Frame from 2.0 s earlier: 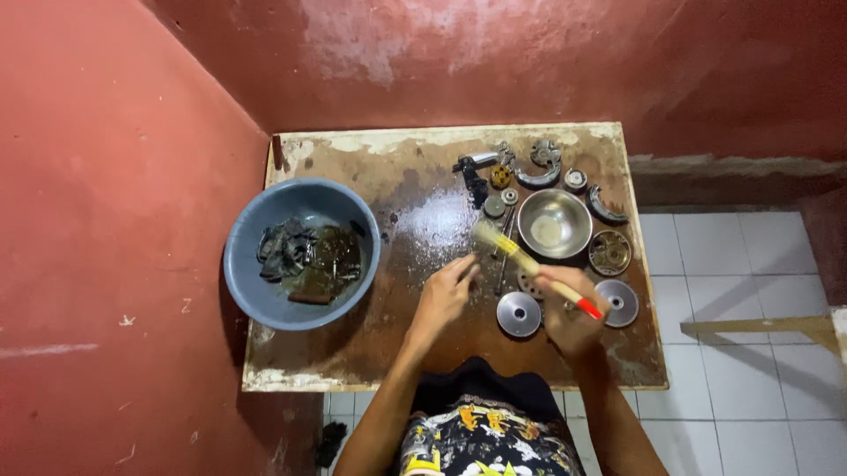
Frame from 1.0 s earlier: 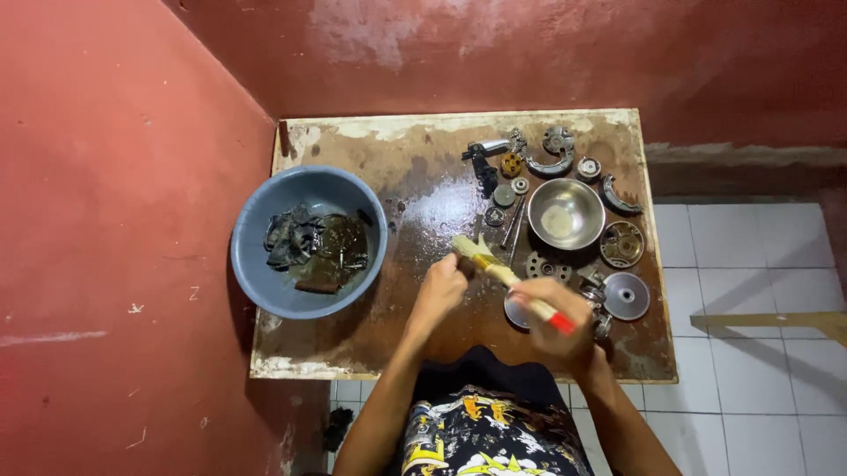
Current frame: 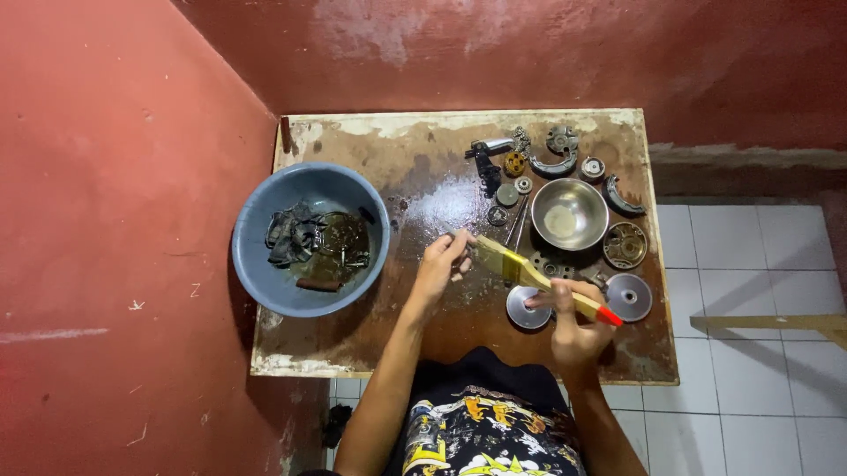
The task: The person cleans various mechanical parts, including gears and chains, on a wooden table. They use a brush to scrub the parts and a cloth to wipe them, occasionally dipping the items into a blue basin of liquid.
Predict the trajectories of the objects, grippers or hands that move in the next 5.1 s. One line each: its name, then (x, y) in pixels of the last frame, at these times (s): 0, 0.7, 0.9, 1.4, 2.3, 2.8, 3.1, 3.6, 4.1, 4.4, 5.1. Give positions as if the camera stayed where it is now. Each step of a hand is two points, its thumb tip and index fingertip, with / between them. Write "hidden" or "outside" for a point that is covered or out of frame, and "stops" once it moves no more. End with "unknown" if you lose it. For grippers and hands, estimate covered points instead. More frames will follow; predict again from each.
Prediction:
wooden paintbrush with red tip: (545, 282) (510, 281) (532, 263) (541, 263) (533, 279) (546, 264) (544, 271) (549, 263) (517, 298) (512, 293) (524, 289)
left hand: (463, 235)/(476, 244) (469, 253)/(478, 242) (480, 256)/(487, 262) (480, 261)/(490, 264) (473, 263)/(476, 255) (476, 260)/(478, 246) (480, 260)/(483, 253) (480, 262)/(487, 256) (474, 269)/(481, 259) (474, 264)/(479, 250) (467, 272)/(477, 255)
right hand: (565, 288)/(558, 281) (524, 286)/(528, 277) (532, 281)/(536, 270) (530, 289)/(534, 280) (541, 283)/(544, 278) (544, 287)/(548, 281) (547, 279)/(552, 270) (543, 287)/(545, 278) (513, 312)/(517, 307) (492, 324)/(499, 318) (538, 286)/(538, 284)

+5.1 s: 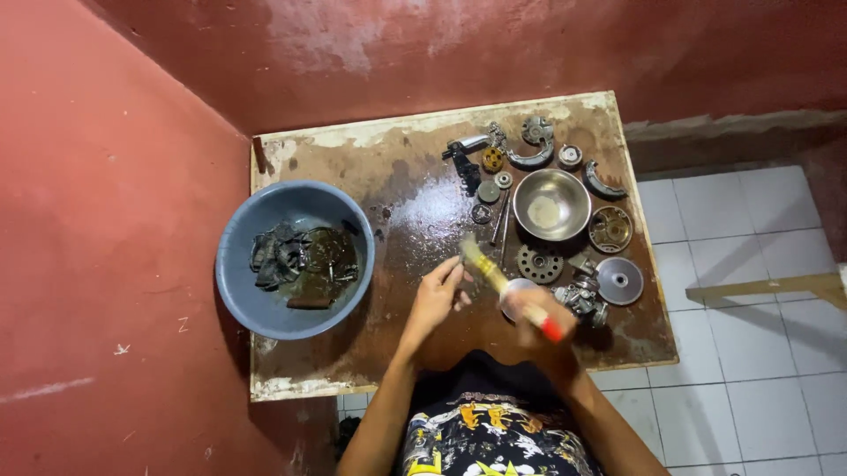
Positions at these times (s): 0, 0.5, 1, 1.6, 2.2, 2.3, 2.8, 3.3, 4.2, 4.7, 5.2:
wooden paintbrush with red tip: (510, 290) (504, 278) (521, 275) (508, 270) (494, 287) (482, 296) (485, 292) (512, 260) (566, 297) (557, 296) (557, 300)
thin metal rod: (466, 259) (455, 267) (454, 286) (463, 267) (474, 251) (474, 247) (474, 249) (469, 263) (489, 264) (485, 255) (447, 195)
left hand: (454, 276)/(463, 257) (432, 245)/(471, 250) (441, 232)/(471, 222) (438, 235)/(470, 218) (435, 238)/(471, 230) (436, 236)/(465, 227) (451, 240)/(473, 233) (461, 254)/(471, 250) (487, 281)/(476, 276) (480, 272)/(475, 274) (452, 207)/(449, 215)
right hand: (523, 285)/(523, 283) (512, 284)/(512, 279) (509, 297)/(509, 292) (513, 278)/(509, 276) (501, 285)/(500, 281) (479, 306)/(478, 302) (495, 284)/(495, 284) (514, 265)/(513, 265) (570, 296)/(568, 297) (559, 294)/(558, 293) (562, 298)/(560, 299)

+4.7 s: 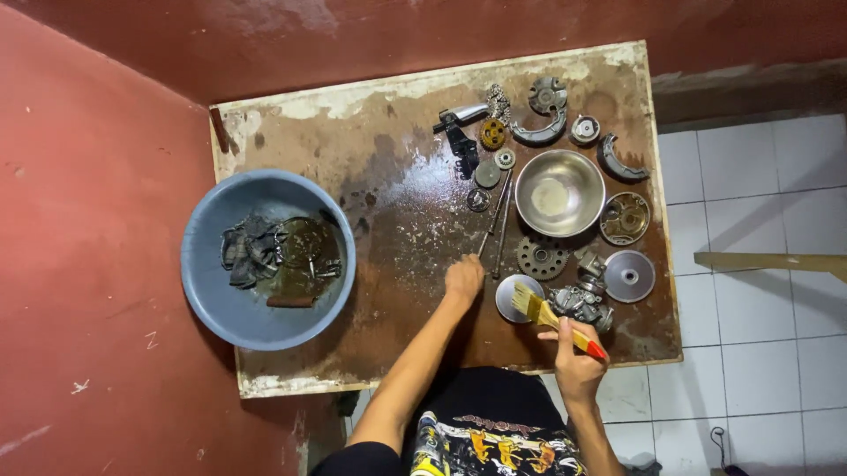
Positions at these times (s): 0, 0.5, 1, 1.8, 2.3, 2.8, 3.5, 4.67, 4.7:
wooden paintbrush with red tip: (559, 324) (558, 323) (563, 325) (499, 327) (484, 335) (473, 325) (440, 334) (577, 213) (573, 212)
thin metal rod: (482, 246) (437, 183) (448, 161) (442, 177) stops
thin dark metal rings: hidden hidden hidden hidden hidden (305, 287) (428, 271) (443, 285) (443, 285)
left hand: (475, 262)/(470, 265) (444, 195)/(441, 202) (447, 191)/(434, 174) (293, 289)/(289, 264) (281, 255)/(285, 248) (281, 270)/(294, 270) (409, 279)/(424, 260) (449, 284)/(455, 278) (449, 283)/(455, 278)
right hand: (561, 324)/(560, 320) (564, 322)/(561, 321) (570, 324)/(569, 323) (504, 325)/(508, 328) (488, 331)/(493, 330) (479, 324)/(482, 325) (454, 334)/(455, 331) (571, 206)/(575, 206) (566, 206)/(571, 206)

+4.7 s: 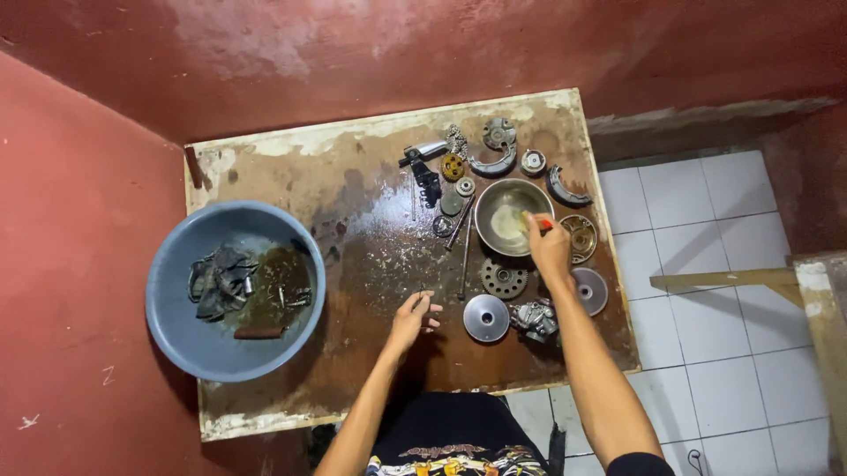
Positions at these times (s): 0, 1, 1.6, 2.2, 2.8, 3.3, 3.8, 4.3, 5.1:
wooden paintbrush with red tip: (535, 221) (448, 316) (455, 294) (457, 294) (454, 313) (486, 279) (446, 309) (468, 281) (493, 311)
thin dark metal rings: (421, 299) (459, 272) (448, 266) (448, 269) (437, 261) (440, 270) (435, 266) (450, 270) (437, 279)
left hand: (426, 297)/(432, 293) (426, 263)/(443, 254) (431, 271)/(428, 257) (424, 275)/(426, 262) (411, 270)/(417, 258) (413, 269)/(419, 255) (432, 269)/(436, 253) (429, 268)/(433, 250) (420, 272)/(423, 262)
right hand: (529, 216)/(532, 216) (465, 317)/(464, 315) (455, 304)/(456, 303) (460, 304)/(458, 300) (459, 324)/(458, 322) (489, 291)/(487, 287) (450, 319)/(451, 315) (474, 294)/(468, 291) (495, 315)/(495, 314)

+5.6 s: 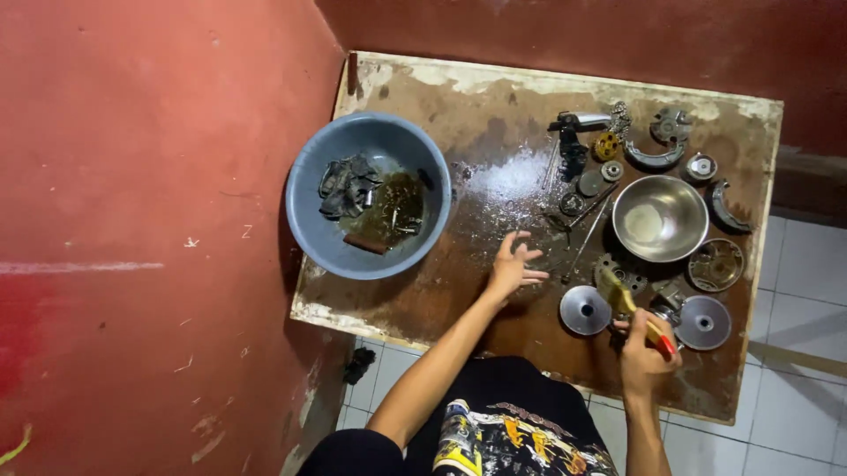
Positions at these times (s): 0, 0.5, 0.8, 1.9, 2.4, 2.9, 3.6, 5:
wooden paintbrush with red tip: (635, 311) (612, 353) (625, 357) (600, 352) (583, 335) (564, 319) (683, 231) (623, 263)
thin dark metal rings: (535, 254) (524, 223) (522, 191) (533, 178) stops
short shiny metal cylinder: (369, 197) (369, 197) (369, 197) (368, 200) (371, 190) (370, 191) (485, 247) (558, 241)
left hand: (523, 244)/(528, 234) (519, 225)/(532, 207) (524, 221)/(523, 193) (365, 202)/(364, 201) (378, 192)/(372, 185) (377, 182)/(377, 177) (483, 239)/(489, 242) (567, 217)/(586, 216)
right hand: (639, 312)/(638, 311) (622, 354)/(619, 353) (636, 359)/(633, 359) (607, 349)/(605, 352) (588, 333)/(592, 340) (571, 317)/(572, 321) (684, 225)/(685, 229) (619, 277)/(619, 272)

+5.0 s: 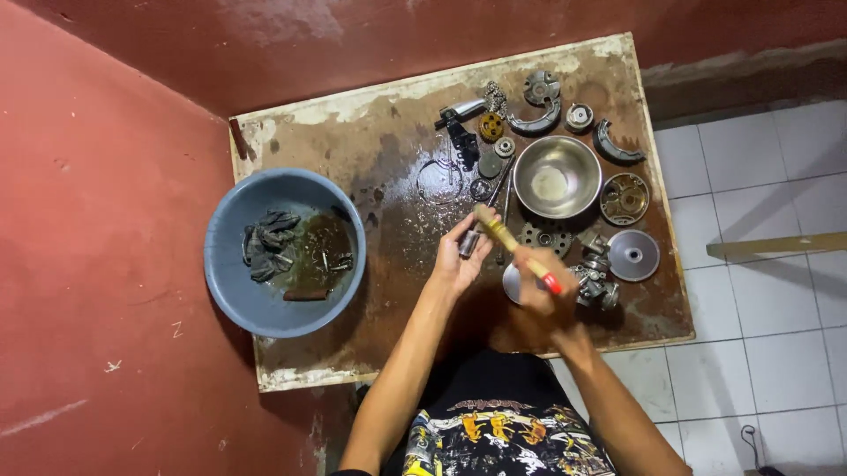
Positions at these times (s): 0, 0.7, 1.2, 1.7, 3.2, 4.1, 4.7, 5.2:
wooden paintbrush with red tip: (517, 250) (484, 291) (500, 278) (518, 262) (484, 292) (489, 293) (511, 267) (503, 284)
short shiny metal cylinder: (468, 242) (464, 235) (474, 233) (465, 252) (461, 257) (460, 252) (464, 255) (458, 260)
left hand: (469, 216)/(487, 208) (459, 213)/(476, 208) (463, 220)/(473, 210) (458, 226)/(474, 229) (461, 232)/(473, 227) (457, 232)/(470, 234) (464, 231)/(481, 243) (456, 234)/(465, 240)
right hand: (519, 264)/(517, 259) (484, 301)/(485, 295) (502, 285)/(502, 283) (524, 262)/(518, 258) (488, 299)/(488, 300) (496, 301)/(493, 302) (517, 279)/(512, 275) (495, 292)/(491, 291)

